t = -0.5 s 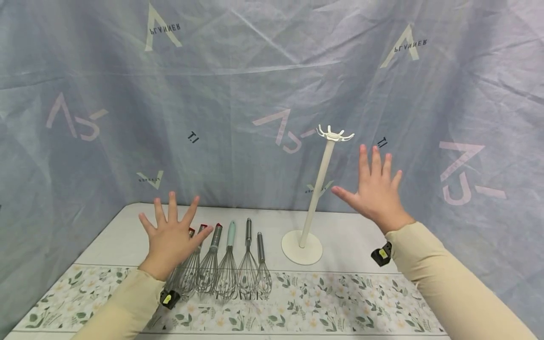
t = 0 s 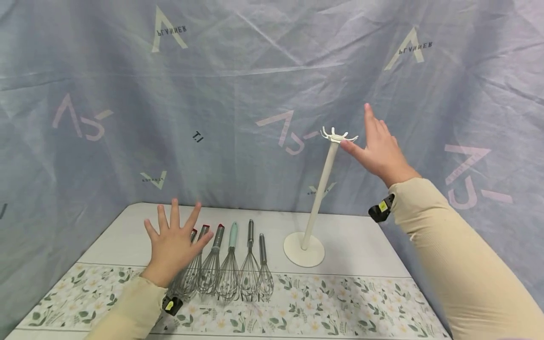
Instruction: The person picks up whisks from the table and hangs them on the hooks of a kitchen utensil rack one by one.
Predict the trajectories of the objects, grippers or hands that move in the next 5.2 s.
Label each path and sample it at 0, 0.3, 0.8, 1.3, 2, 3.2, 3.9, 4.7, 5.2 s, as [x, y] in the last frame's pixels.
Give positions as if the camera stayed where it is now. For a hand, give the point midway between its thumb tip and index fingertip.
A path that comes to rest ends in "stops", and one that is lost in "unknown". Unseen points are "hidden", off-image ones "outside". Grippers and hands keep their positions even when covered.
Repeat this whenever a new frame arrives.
steel whisk with red cap: [181, 265] [181, 265] [181, 265] [181, 265] [181, 265] [175, 260] [172, 257] [166, 248] [165, 247]
left hand: [206, 219] [203, 227] [196, 230] [186, 229] [173, 228] [182, 249] [177, 247] [171, 236] [169, 236]
right hand: [355, 121] [351, 115] [344, 119] [340, 121] [341, 121] [340, 123] [339, 125] [337, 130] [338, 140]

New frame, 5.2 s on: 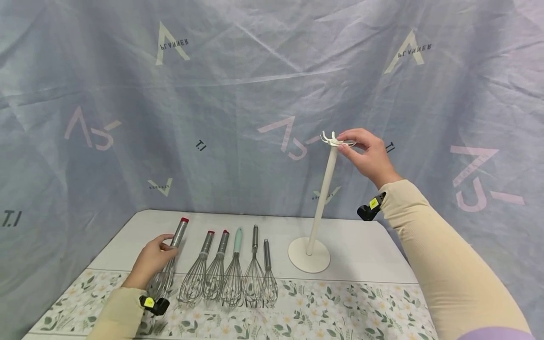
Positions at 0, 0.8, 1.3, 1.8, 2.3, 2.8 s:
steel whisk with red cap: [171, 254] [193, 220] [213, 201] [226, 189] [244, 178] [256, 169]
left hand: [175, 243] [198, 207] [218, 188] [233, 175] [251, 164] [262, 155]

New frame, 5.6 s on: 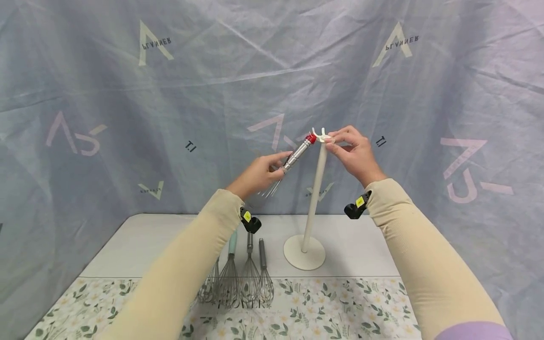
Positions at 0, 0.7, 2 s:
steel whisk with red cap: [284, 168] [300, 176] [306, 176]
left hand: [289, 161] [300, 179] [238, 216]

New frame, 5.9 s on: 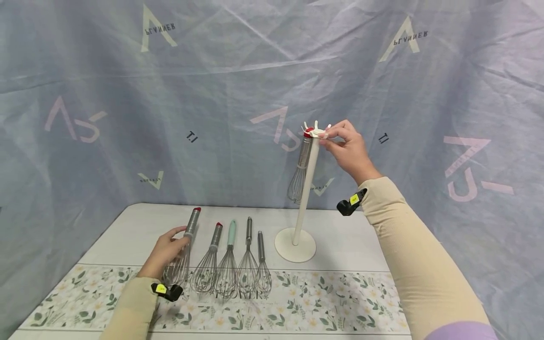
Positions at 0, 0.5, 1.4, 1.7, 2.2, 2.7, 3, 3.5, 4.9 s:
steel whisk with red cap: [184, 246] [190, 233] [205, 212] [214, 203] [228, 192] [242, 182] [252, 175] [265, 169] [281, 172]
left hand: [187, 233] [190, 219] [209, 196] [218, 187] [232, 175] [248, 166] [257, 161] [272, 155] [286, 161]

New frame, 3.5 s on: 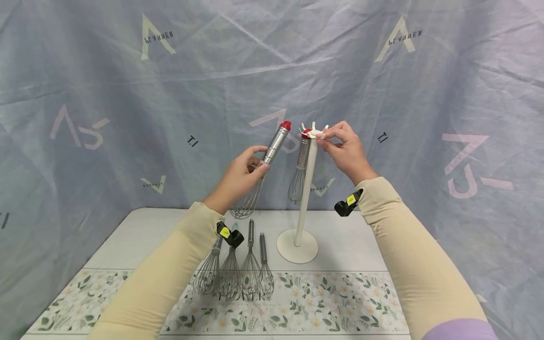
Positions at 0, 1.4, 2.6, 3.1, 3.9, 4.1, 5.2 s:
steel whisk with red cap: [262, 170] [279, 173] [296, 174] [290, 170] stops
left hand: [270, 157] [284, 163] [292, 193] [271, 206] [202, 234] [204, 239] [213, 252]

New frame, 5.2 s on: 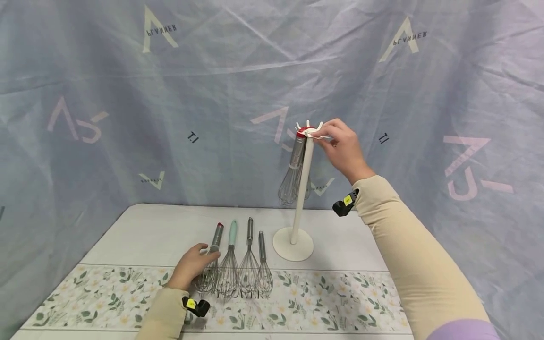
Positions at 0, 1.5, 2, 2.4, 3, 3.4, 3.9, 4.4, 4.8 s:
steel whisk with red cap: [212, 256] [209, 223] [217, 204] [225, 192] [239, 180] [244, 178] [252, 177] [266, 172] [273, 173]
left hand: [213, 250] [212, 217] [219, 198] [225, 187] [238, 177] [244, 175] [253, 171] [265, 166] [273, 167]

